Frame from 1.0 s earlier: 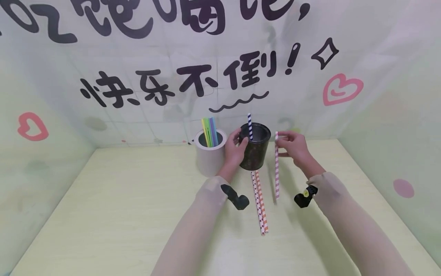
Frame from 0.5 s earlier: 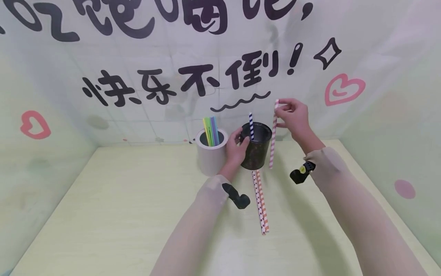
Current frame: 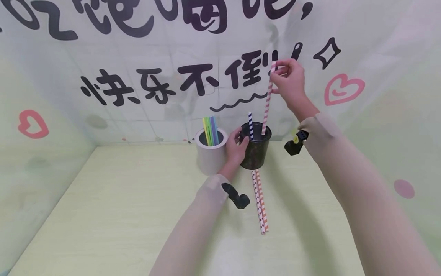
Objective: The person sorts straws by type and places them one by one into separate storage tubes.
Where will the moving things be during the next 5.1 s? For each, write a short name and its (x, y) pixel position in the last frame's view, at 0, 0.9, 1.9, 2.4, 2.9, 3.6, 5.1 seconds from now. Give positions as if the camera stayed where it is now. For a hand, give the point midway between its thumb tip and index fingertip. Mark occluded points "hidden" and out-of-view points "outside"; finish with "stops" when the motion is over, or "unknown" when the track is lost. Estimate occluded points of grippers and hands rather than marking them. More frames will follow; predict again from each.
pink and white striped straw: (269, 98) (257, 127) stops
right hand: (266, 72) (251, 116) (253, 119) (259, 137) (259, 162) (253, 174) (252, 176)

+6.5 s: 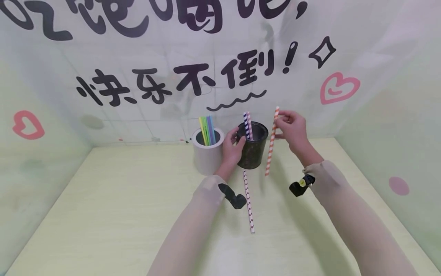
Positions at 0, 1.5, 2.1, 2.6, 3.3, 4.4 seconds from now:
orange and white striped straw: (272, 141) (259, 121) (254, 125) stops
right hand: (269, 117) (254, 110) (249, 119) (247, 120) (249, 127) (240, 174)

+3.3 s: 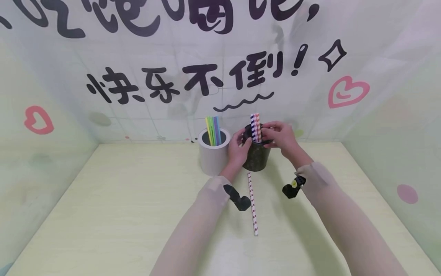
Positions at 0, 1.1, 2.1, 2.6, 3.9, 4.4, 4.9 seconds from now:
white straw with red hearts: (252, 203) (252, 203) (254, 203) (257, 201) (276, 129) (270, 107) (267, 111)
right hand: (256, 128) (245, 175) (242, 178) (244, 173) (268, 100) (266, 78) (261, 87)

